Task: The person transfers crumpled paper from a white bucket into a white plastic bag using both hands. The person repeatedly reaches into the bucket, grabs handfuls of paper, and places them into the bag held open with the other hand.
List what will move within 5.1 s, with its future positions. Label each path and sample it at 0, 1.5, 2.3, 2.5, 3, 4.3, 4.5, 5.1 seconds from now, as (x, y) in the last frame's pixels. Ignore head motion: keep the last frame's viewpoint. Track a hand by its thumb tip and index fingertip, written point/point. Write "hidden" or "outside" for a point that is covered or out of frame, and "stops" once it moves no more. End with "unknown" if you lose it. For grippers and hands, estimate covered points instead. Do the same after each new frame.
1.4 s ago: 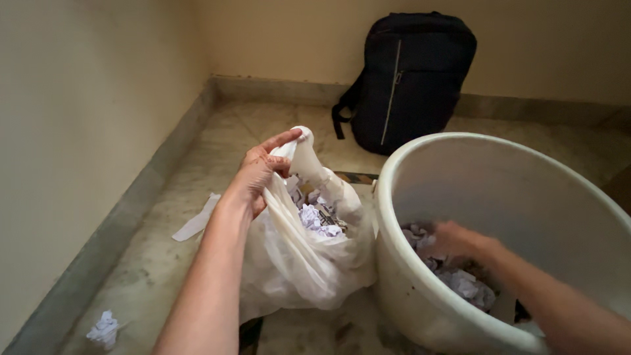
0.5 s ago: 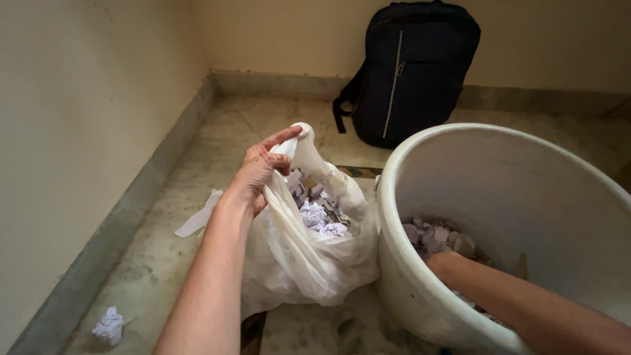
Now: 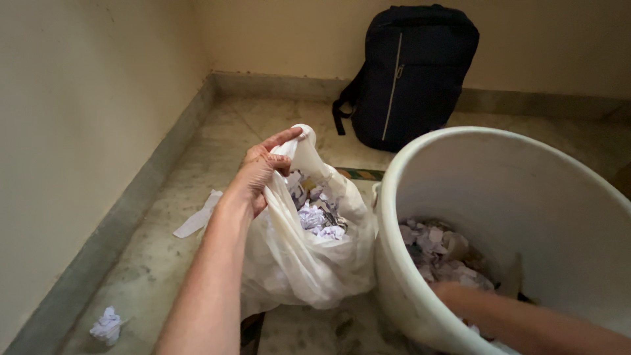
white plastic bag: (307, 240) (309, 238) (307, 243) (308, 241) (305, 240) (300, 223) (317, 215) (307, 239)
handful of crumpled paper: hidden (439, 236) (341, 175) (329, 177) hidden hidden hidden hidden
left hand: (291, 167)/(298, 131) (288, 174)/(297, 138) (293, 179)/(300, 142) (294, 178)/(301, 142) (277, 174)/(287, 140) (248, 144)/(250, 108) (254, 141)/(254, 103) (245, 171)/(252, 135)
right hand: (400, 309)/(401, 288) (415, 221)/(429, 228) (334, 145)/(342, 142) (340, 154)/(348, 161) (302, 192)/(299, 179) (395, 109)/(378, 103) (415, 87)/(399, 74) (418, 125)/(413, 134)

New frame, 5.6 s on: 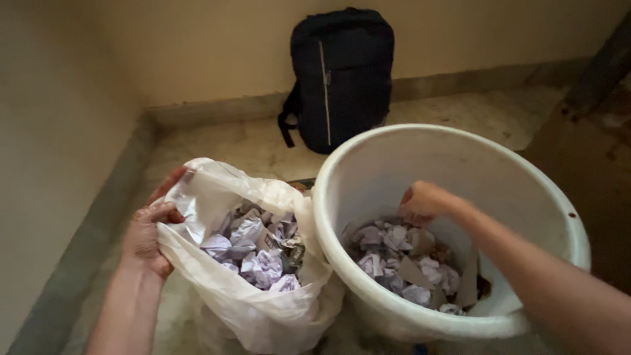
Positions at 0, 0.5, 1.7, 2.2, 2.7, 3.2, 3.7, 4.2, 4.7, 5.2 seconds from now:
white plastic bag: (256, 264) (258, 265) (266, 265) (268, 268) (267, 280) (268, 267) (260, 264) (261, 266) (260, 264) (267, 261)
handful of crumpled paper: hidden hidden (395, 240) (276, 168) (238, 255) hidden hidden hidden hidden hidden
crumpled paper with cardboard scrap: hidden hidden hidden hidden hidden hidden hidden (416, 268) (416, 263) (375, 147)
left hand: (178, 205)/(180, 172) (185, 203)/(187, 171) (192, 212)/(195, 174) (197, 214)/(205, 175) (206, 206)/(212, 172) (196, 213)/(203, 172) (197, 210)/(203, 176) (190, 216)/(198, 178) (195, 210)/(202, 172) (199, 210)/(204, 174)
right hand: (402, 211)/(403, 212) (386, 257)/(378, 239) (389, 245)/(383, 239) (285, 185)/(277, 149) (234, 268)/(223, 255) (336, 165)/(345, 183) (415, 260)/(404, 247) (428, 293)/(407, 248) (429, 278)/(411, 255) (374, 174)/(381, 162)

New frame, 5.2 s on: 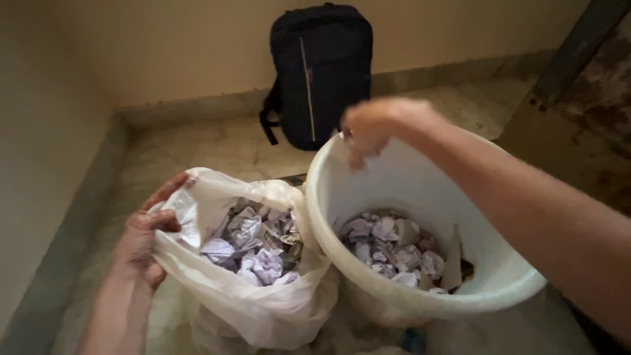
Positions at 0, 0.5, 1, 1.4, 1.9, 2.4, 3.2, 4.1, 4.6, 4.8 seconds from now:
white plastic bag: (252, 264) (255, 275) (254, 280) (257, 278) (251, 272) (250, 270) (250, 270) (257, 260) (255, 270) (253, 267)
crumpled paper with cardboard scrap: (355, 146) (213, 164) (202, 224) (209, 249) (228, 251) stops
crumpled white paper wad: hidden hidden hidden hidden hidden hidden hidden hidden (326, 169) (303, 124)
left hand: (179, 216)/(183, 179) (184, 215)/(187, 180) (180, 215)/(181, 179) (182, 216)/(186, 180) (182, 216)/(182, 182) (177, 216)/(179, 181) (177, 217)/(179, 183) (197, 200)/(200, 167) (192, 201)/(200, 166) (199, 193)/(203, 162)
right hand: (355, 173)/(362, 160) (212, 190)/(216, 141) (213, 232)/(219, 201) (210, 262)/(205, 250) (333, 151)/(343, 149) (354, 284)/(342, 266) (361, 315)/(355, 307) (345, 219)/(354, 215) (320, 179)/(321, 171) (295, 133)/(314, 104)

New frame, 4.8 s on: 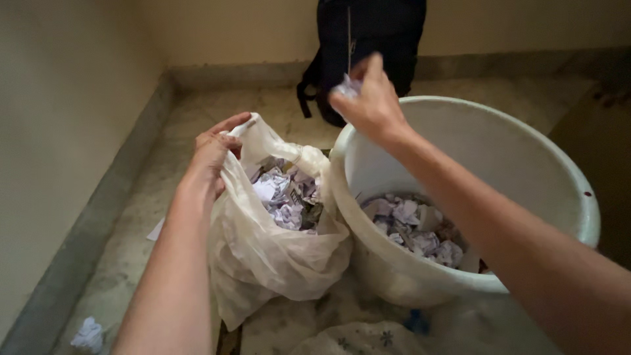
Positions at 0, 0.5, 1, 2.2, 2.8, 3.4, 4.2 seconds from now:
crumpled white paper wad: (347, 91) (265, 168) (253, 188) (259, 177) stops
handful of crumpled paper: hidden hidden hidden hidden hidden (404, 214) (412, 197)
left hand: (240, 145)/(247, 117) (233, 144)/(241, 114) (238, 152)/(247, 118) (232, 152)/(241, 121) (231, 151)/(239, 120) (233, 153)/(240, 121) (231, 157)/(241, 124)
right hand: (338, 98)/(361, 72) (252, 179)/(272, 154) (249, 203)/(255, 177) (420, 203)/(423, 192) (413, 258)/(391, 198) (423, 249)/(394, 217) (403, 205)/(404, 186)

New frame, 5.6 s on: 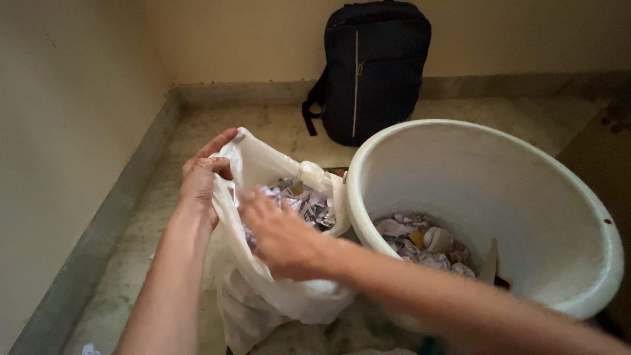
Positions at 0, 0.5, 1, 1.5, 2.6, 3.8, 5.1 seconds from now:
handful of crumpled paper: (258, 232) (296, 240) stops
crumpled white paper clump: hidden hidden hidden hidden hidden (416, 204) (257, 220)
left hand: (229, 173)/(232, 137) (224, 172)/(229, 139) (226, 178)/(233, 143) (223, 184)/(231, 152) stops
right hand: (258, 254)/(238, 207) (383, 141)/(384, 132) (403, 274)/(404, 269) (409, 296)/(407, 288) (405, 294)/(397, 282) (409, 187)/(417, 200) (246, 211)/(253, 191)

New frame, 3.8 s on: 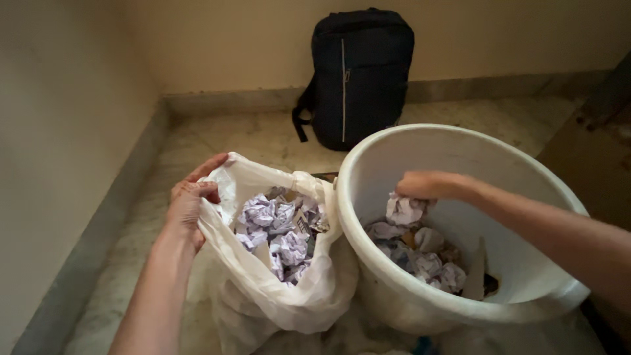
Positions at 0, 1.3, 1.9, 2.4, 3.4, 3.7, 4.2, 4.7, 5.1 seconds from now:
white plastic bag: (282, 254) (283, 261) (283, 262) (276, 260) (271, 261) (269, 261) (272, 261) (274, 261) (283, 255)
crumpled white paper clump: (406, 208) (245, 231) (266, 248) stops
handful of crumpled paper: hidden hidden hidden hidden hidden hidden (391, 262) (417, 244) (403, 164)
left hand: (218, 190)/(225, 158) (218, 192)/(225, 160) (216, 197)/(222, 163) (215, 199)/(222, 169) (212, 203)/(219, 173) (207, 203)/(213, 175) (210, 203)/(215, 173) (215, 198)/(220, 168) (218, 194)/(224, 162)
right hand: (400, 191)/(408, 204) (236, 221)/(243, 201) (287, 135)/(276, 166) (383, 196)/(398, 199) (390, 290)/(374, 270) (395, 295)/(383, 275) (398, 262)/(391, 256) (420, 250)/(390, 211) (403, 162)/(393, 156)

